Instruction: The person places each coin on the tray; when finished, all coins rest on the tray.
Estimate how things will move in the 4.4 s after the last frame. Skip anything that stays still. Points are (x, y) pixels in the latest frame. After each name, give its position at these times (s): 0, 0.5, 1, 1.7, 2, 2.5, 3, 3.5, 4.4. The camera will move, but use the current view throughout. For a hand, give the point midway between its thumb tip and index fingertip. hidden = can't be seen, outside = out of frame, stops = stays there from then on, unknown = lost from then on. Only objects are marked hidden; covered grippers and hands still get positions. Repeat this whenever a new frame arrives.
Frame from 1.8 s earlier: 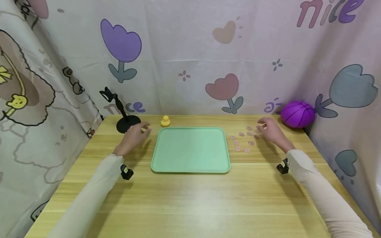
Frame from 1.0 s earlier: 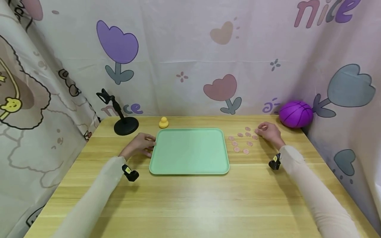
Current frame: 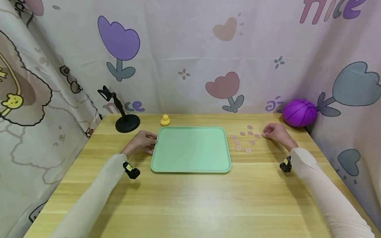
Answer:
pink coin: (263, 135) (263, 134) (254, 128) (207, 127) (194, 127) (180, 132) stops
right hand: (262, 135) (263, 135) (252, 129) (205, 127) (191, 128) (177, 130) (175, 133) (192, 126) (244, 121)

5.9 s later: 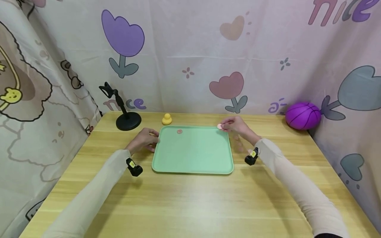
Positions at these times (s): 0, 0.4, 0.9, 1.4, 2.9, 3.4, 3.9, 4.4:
pink coin: (220, 126) (200, 131) (184, 136) (179, 137) stops
right hand: (218, 126) (197, 131) (180, 135) (175, 137) (200, 128) (229, 128) (250, 130) (252, 135)

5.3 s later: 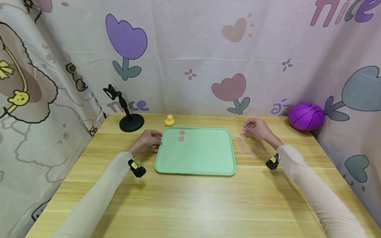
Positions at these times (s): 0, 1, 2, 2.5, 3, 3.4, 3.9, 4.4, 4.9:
pink coin: (243, 130) (192, 141) (180, 144) stops
pink coin: (248, 136) (248, 136) (248, 136) (248, 136) (248, 136) (248, 136) (247, 135) (231, 130) (198, 142)
right hand: (242, 129) (188, 142) (180, 144) (211, 131) (241, 128) (247, 131) (244, 135) (229, 130) (195, 144)

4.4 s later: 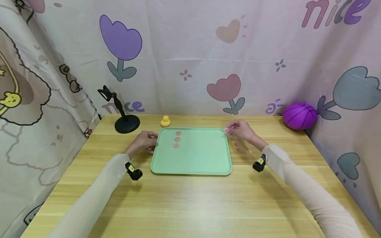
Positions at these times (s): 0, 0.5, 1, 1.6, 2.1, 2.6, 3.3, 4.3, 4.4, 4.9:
pink coin: (227, 130) (194, 142) (179, 150) (175, 152) stops
pink coin: (257, 138) (257, 138) (257, 138) (257, 138) (257, 138) (257, 138) (257, 138) (253, 132) (245, 131) (210, 141)
right hand: (224, 130) (191, 144) (175, 152) (172, 154) (180, 146) (208, 129) (243, 129) (250, 134) (243, 132) (207, 142)

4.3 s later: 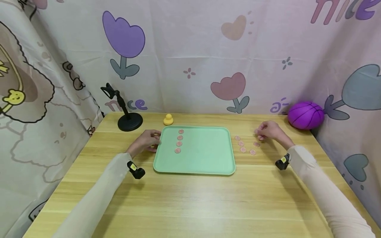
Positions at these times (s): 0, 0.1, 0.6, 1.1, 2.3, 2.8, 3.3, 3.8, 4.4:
pink coin: (257, 132) (250, 131) (214, 140) (186, 151) (177, 159) stops
right hand: (254, 134) (247, 132) (210, 141) (183, 152) (179, 156) (205, 139) (236, 132) (251, 144) (250, 140)

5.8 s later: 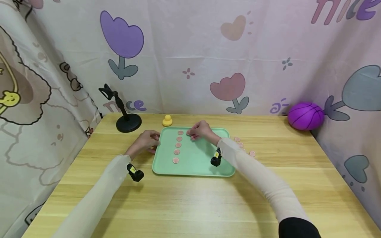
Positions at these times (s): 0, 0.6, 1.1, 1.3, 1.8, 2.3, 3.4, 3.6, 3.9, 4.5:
pink coin: (237, 139) (237, 139) (237, 139) (237, 139) (237, 139) (238, 139) (205, 135) (197, 138) (190, 139) (188, 139)
right hand: (185, 133) (187, 133) (210, 128) (218, 129) (235, 135) (234, 139) (202, 136) (194, 139) (187, 141) (189, 138)

